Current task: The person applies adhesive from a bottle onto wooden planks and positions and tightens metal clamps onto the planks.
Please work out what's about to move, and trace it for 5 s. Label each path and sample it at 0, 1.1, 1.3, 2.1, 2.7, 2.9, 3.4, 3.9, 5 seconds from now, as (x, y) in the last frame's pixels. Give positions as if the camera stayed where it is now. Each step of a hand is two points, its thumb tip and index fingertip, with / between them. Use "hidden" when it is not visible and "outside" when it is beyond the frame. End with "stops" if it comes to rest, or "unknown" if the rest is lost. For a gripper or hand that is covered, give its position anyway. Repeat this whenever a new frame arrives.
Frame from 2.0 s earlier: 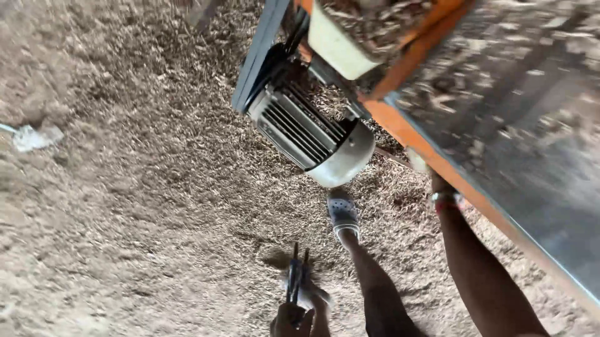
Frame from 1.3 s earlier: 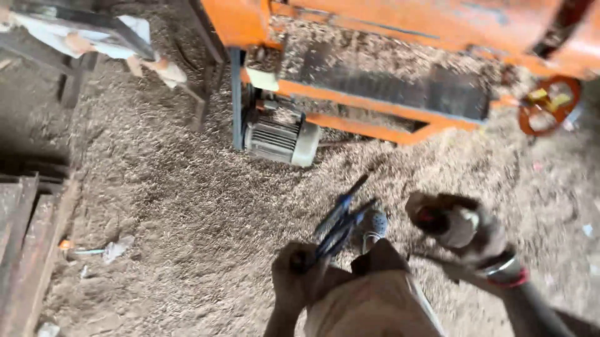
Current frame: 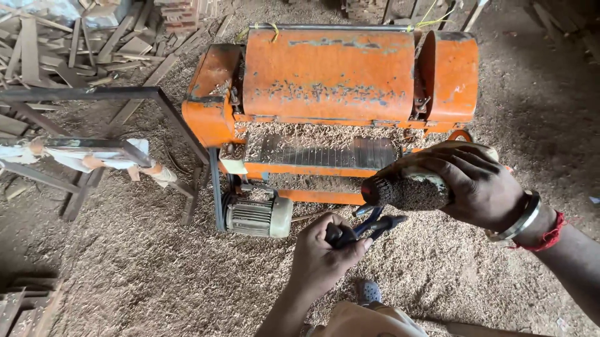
grimy plastic bottle with red cap: (427, 183) (440, 179) (443, 182) (542, 276) outside hidden hidden hidden hidden
pair of blue metal C-clamps: (364, 229) (370, 228) (374, 232) (445, 288) outside outside hidden hidden hidden
left hand: (369, 244)/(349, 242) (373, 246)/(354, 243) (376, 249)/(356, 245) (438, 303)/(423, 284) outside outside unknown
right hand: (441, 176)/(409, 158) (461, 185)/(432, 158) (466, 193)/(436, 163) (563, 304)/(575, 253) unknown

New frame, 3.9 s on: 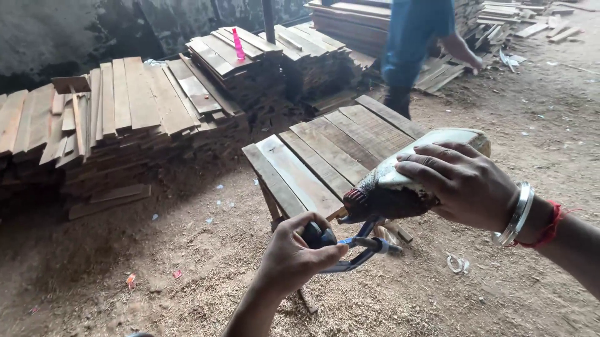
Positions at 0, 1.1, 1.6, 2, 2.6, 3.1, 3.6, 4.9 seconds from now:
grimy plastic bottle with red cap: (412, 179) (417, 183) (432, 186) (439, 186) (442, 189) (443, 190) (445, 191) (422, 196)
pair of blue metal C-clamps: (354, 246) (346, 243) (344, 238) (349, 239) (351, 240) (351, 242) (352, 239) (357, 246)
left hand: (343, 249)/(331, 240) (333, 250)/(322, 239) (325, 250)/(315, 239) (325, 249)/(314, 239) (326, 252)/(315, 240) (327, 253)/(315, 241) (328, 252)/(317, 241) (338, 252)/(327, 241)
right hand: (421, 194)/(399, 166) (417, 197)/(405, 168) (441, 205)/(438, 169) (451, 204)/(446, 168) (440, 200)/(429, 169) (442, 204)/(432, 171) (443, 197)/(434, 172) (425, 207)/(405, 172)

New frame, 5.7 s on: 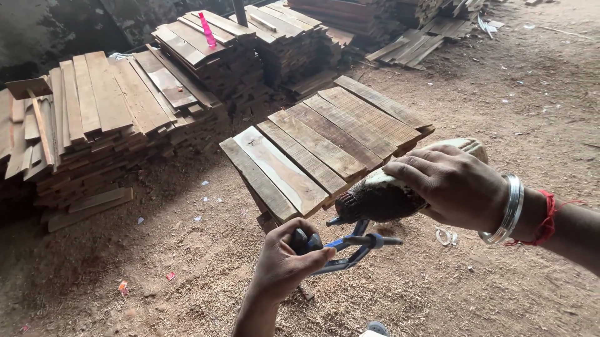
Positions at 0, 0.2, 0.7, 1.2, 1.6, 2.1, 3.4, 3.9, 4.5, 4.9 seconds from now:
grimy plastic bottle with red cap: (405, 186) (411, 185) (416, 184) (411, 188) (409, 193) (335, 187) (315, 162) stops
pair of blue metal C-clamps: (345, 245) (347, 246) (353, 243) (349, 242) (322, 252) (257, 261) (228, 231) (232, 255) (232, 261) (231, 270)
left hand: (330, 253)/(318, 241) (331, 253)/(319, 242) (336, 251)/(324, 240) (331, 252)/(320, 242) (305, 268)/(293, 258) (253, 277)/(241, 275) (221, 249)/(209, 252) (222, 272)/(206, 274) (223, 282)/(207, 287) (225, 285)/(210, 290)
right hand: (405, 197)/(387, 167) (412, 194)/(390, 164) (419, 191)/(393, 162) (417, 198)/(399, 163) (414, 211)/(420, 174) (334, 196)/(343, 174) (313, 189)/(315, 183) (260, 212)/(248, 208) (252, 205)/(250, 217) (248, 210)/(242, 222)

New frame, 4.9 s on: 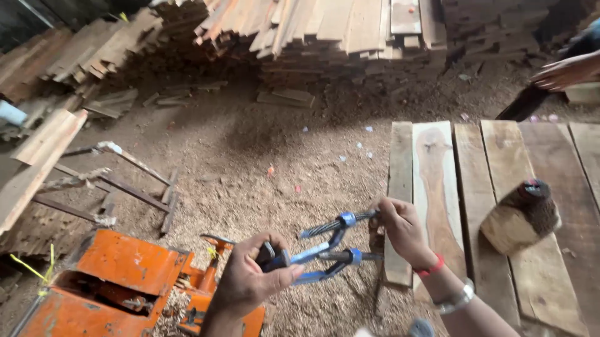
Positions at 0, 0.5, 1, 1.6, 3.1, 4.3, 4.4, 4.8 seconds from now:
pair of blue metal C-clamps: (322, 253) (314, 260) (316, 266) (321, 269) (312, 263) (319, 254) (309, 257) (310, 257)
left hand: (297, 274)/(287, 263) (291, 287)/(276, 278) (305, 304)/(286, 301) (312, 304)/(294, 310) (307, 302)/(288, 302) (318, 292)/(300, 287) (312, 294)/(296, 293) (308, 294)/(291, 295)
right hand: (385, 206)/(371, 211) (369, 208)/(362, 214) (358, 204)/(348, 208) (345, 209)/(334, 205) (332, 199)/(328, 206) (347, 186)/(330, 200) (345, 189)/(328, 191) (343, 196)/(323, 190)

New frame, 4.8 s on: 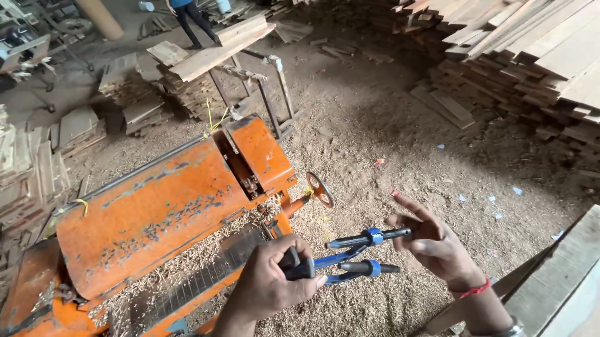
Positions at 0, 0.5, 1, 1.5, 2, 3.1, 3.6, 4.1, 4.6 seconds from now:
pair of blue metal C-clamps: (345, 259) (361, 258) (355, 256) (352, 256) (343, 254) (325, 264) (318, 263) stops
left hand: (320, 284)/(307, 273) (338, 284)/(326, 267) (334, 285)/(321, 267) (331, 287)/(318, 271) (325, 286)/(310, 271) (299, 299)/(281, 285) (290, 296)/(271, 283) (281, 296)/(268, 278) (279, 294)/(264, 279)
right hand: (416, 235)/(400, 216) (431, 227)/(414, 217) (432, 219)/(407, 224) (422, 232)/(414, 226) (413, 218)/(400, 215) (405, 212)/(403, 221) (411, 228)/(396, 218) (403, 220)/(394, 219) (409, 230)/(407, 224)

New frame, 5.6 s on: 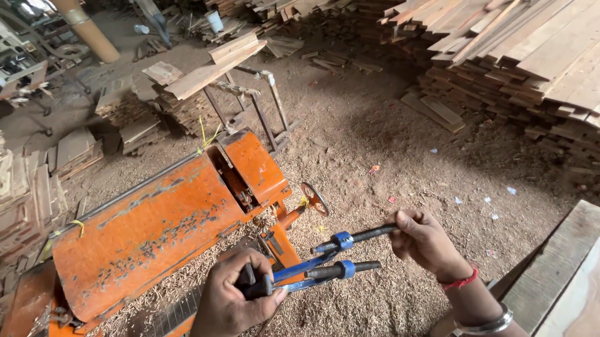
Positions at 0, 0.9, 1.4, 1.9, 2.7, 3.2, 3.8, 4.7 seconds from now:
pair of blue metal C-clamps: (311, 267) (312, 267) (313, 266) (313, 263) (330, 267) (333, 273) (326, 267) (356, 262)
left hand: (280, 293)/(264, 283) (283, 302)/(266, 288) (279, 304)/(261, 292) (277, 299)/(260, 276) (290, 300)/(275, 289) (293, 301)/(277, 290) (290, 292)/(277, 281) (308, 287)/(298, 277)
right hand: (400, 223)/(389, 223) (405, 222)/(396, 220) (414, 213)/(406, 220) (421, 218)/(414, 189) (433, 219)/(421, 230) (438, 228)/(429, 218) (423, 214)/(417, 209) (433, 209)/(425, 208)

